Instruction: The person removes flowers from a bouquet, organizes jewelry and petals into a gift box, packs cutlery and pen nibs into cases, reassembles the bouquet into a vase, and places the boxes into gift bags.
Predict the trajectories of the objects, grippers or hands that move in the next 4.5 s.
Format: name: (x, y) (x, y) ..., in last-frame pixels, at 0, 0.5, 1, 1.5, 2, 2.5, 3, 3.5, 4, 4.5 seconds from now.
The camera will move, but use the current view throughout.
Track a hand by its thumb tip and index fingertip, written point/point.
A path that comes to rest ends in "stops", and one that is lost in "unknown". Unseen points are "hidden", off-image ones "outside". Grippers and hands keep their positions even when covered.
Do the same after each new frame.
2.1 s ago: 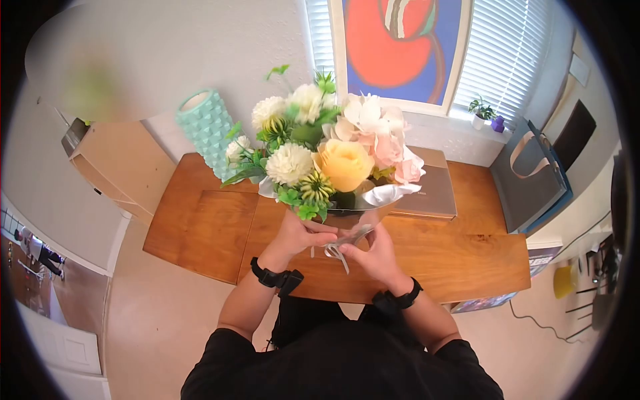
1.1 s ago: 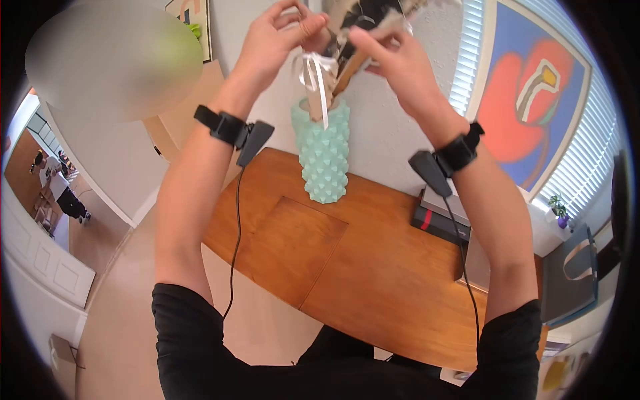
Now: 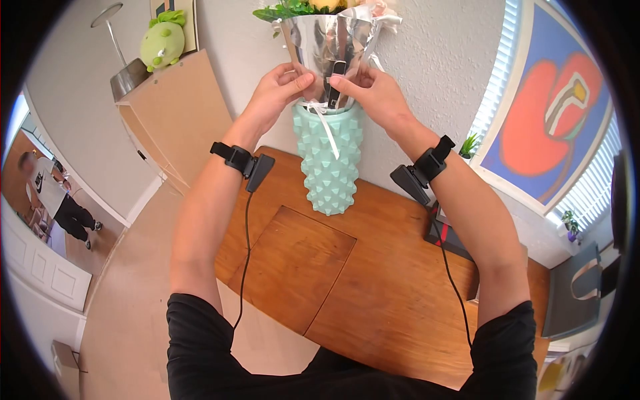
wrapped flower bouquet: (330, 42) (330, 39) (349, 45) stops
gray gift bag: (572, 293) (572, 293) (572, 293) (572, 293) (572, 293) (574, 297) (481, 362) (440, 348) (424, 319) (441, 326)
left hand: (311, 73)/(309, 70) (305, 80)/(301, 70) (283, 251)/(280, 229) (406, 364)/(393, 361) (415, 358)/(402, 366) (413, 358)/(402, 366) (447, 384)/(446, 377) (384, 382)/(392, 384) (390, 371)/(394, 370) (481, 324)/(481, 291)
right hand: (330, 81)/(343, 79) (329, 87)/(339, 87) (451, 262)/(472, 200) (467, 378)/(482, 366) (472, 374)/(477, 371) (591, 309)/(596, 307) outside (547, 316)/(549, 302) (508, 292)/(512, 292) (506, 290)/(511, 293)

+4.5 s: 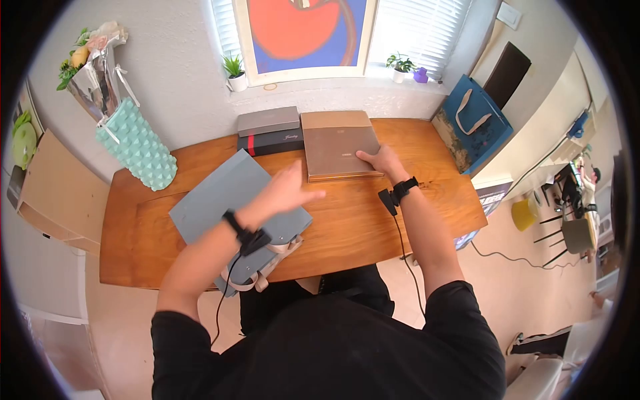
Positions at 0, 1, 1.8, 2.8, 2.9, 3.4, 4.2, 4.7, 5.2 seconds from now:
gray gift bag: (230, 205) (230, 205) (251, 207) (299, 200) (300, 190) (240, 198) (290, 223) (382, 169) (346, 122)
large flat brown box: (340, 145) (360, 211) (387, 220) (358, 212) (350, 206) (244, 179) (287, 226) (322, 154) (352, 94)
left hand: (321, 191)/(304, 164) (296, 281)/(296, 251) (259, 226)/(257, 224) (344, 225)/(340, 227) (327, 214)/(323, 216) (199, 179)/(196, 185) (251, 259)/(241, 241) (300, 239)/(289, 205) (291, 251)/(279, 230)
right hand: (356, 154)/(373, 155) (401, 225)/(391, 224) (441, 238)/(426, 227) (352, 236)/(354, 222) (343, 244)/(341, 224) (322, 188)/(334, 132) (344, 235)/(341, 198) (401, 216)/(411, 205) (346, 164)/(362, 145)

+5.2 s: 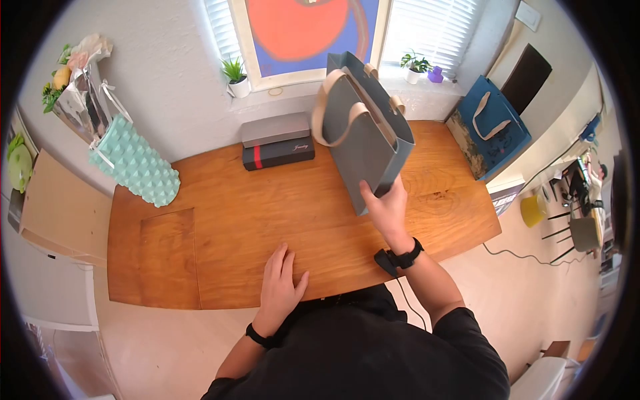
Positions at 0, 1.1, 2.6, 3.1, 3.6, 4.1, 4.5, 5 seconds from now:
gray gift bag: (362, 135) (348, 124) stops
large flat brown box: (370, 105) (352, 95) stops
blue patterned gift bag: (488, 127) (488, 127) (395, 256) (257, 280) (236, 264) (218, 261) stops
left hand: (306, 272)/(293, 253) (305, 276)/(294, 255) (336, 305)/(338, 279) (201, 293)/(205, 278) (199, 288)/(171, 277) (283, 313)/(253, 281) stops
right hand: (364, 182)/(380, 160) (421, 188)/(440, 173) (467, 250)/(460, 246) (376, 259)/(377, 253) (277, 169)/(290, 147) (259, 152)/(272, 120) (258, 152)/(277, 118) (257, 151)/(278, 116)

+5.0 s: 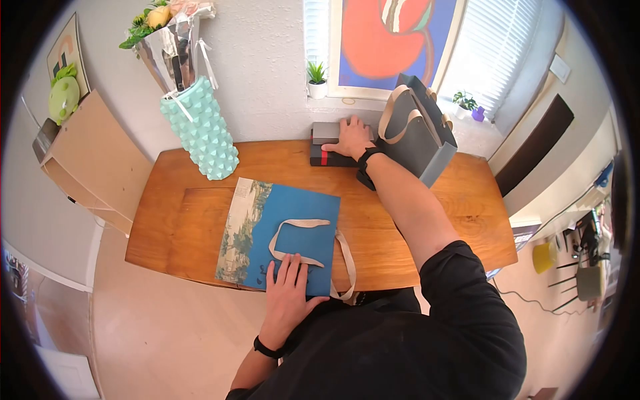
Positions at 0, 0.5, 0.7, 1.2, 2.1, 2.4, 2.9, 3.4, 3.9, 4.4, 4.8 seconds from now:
blue patterned gift bag: (279, 237) (279, 237) (279, 237) (280, 240) (256, 234) (251, 234) (253, 232) (253, 227) (299, 237) (310, 241) (311, 239)
slim silver-gray box: (335, 132) (336, 133) (335, 133) (346, 188) (371, 211) stops
black jewelry box with red ribbon: (333, 156) (333, 156) (333, 156) (333, 156) (339, 148) (334, 149) (319, 146) (353, 225) (338, 245) (342, 256) (347, 251)
left hand: (327, 298)/(304, 264) (327, 297)/(304, 263) (327, 297)/(304, 264) (334, 294)/(303, 261) (284, 276)/(284, 270) (282, 276)/(281, 267) (281, 272)/(280, 264) (277, 261)/(278, 253) (324, 276)/(327, 268) (333, 284)/(339, 276) (333, 280)/(337, 272)
right hand: (324, 149)/(347, 123) (325, 142)/(347, 122) (325, 145)/(347, 124) (336, 201)/(361, 186) (333, 150)/(373, 141) (343, 144)/(357, 149) (336, 136)/(338, 142) (394, 215)/(385, 209) (344, 234)/(338, 230) (347, 227)/(340, 224) (343, 257)/(348, 224)

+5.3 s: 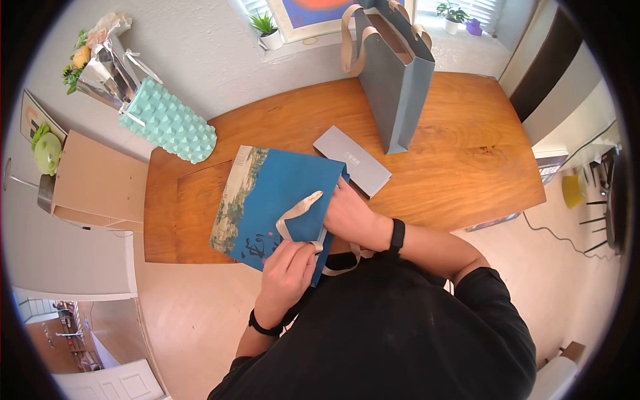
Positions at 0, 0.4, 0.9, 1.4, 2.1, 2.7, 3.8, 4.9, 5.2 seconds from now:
blue patterned gift bag: (278, 210) (281, 214) (282, 213) (287, 213) (283, 208) (286, 191) (287, 191) (290, 196) (293, 200)
slim silver-gray box: (352, 161) (352, 161) (352, 161) (352, 161) (352, 161) (398, 191) (308, 258) hidden hidden
left hand: (311, 252)/(314, 246) (244, 231)/(213, 209) (237, 222)/(231, 197) (239, 225)/(233, 201) (322, 251)/(310, 241) (273, 214)/(274, 210) (292, 219)/(292, 215) (308, 234)/(307, 228) (304, 282)/(295, 243)
right hand: (323, 213)/(306, 197) (327, 233)/(311, 214) (290, 228)/(271, 217) (320, 232)/(303, 218) (372, 196)/(391, 160) (425, 230)/(442, 193) (349, 266)/(326, 266) (293, 242)/(287, 236) (358, 241)/(352, 231)

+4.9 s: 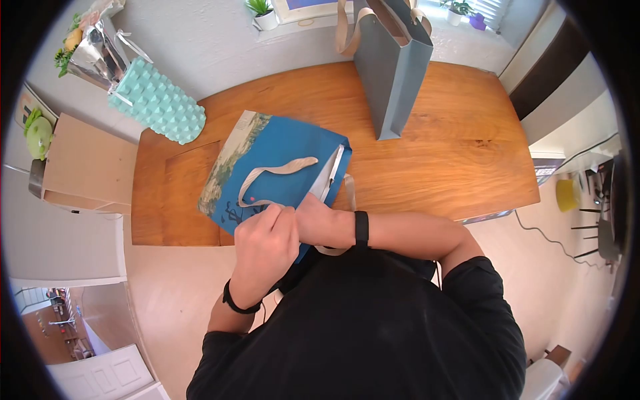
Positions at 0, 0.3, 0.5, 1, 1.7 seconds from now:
gray gift bag: (392, 68) (392, 68) (392, 68) (390, 52) (376, 82)
large flat brown box: (390, 22) (390, 22) (390, 22) (390, 20) (370, 71)
blue patterned gift bag: (275, 178) (278, 182) (280, 182) (272, 158) (316, 95)
left hand: (292, 218)/(291, 212) (288, 268)/(279, 227) (280, 251)/(282, 224) (267, 216)/(225, 190) (348, 164)/(297, 123)
right hand: (278, 226)/(272, 220) (344, 227)/(338, 217) (394, 151)/(418, 121) (381, 103)/(402, 80) (356, 178)/(379, 132)

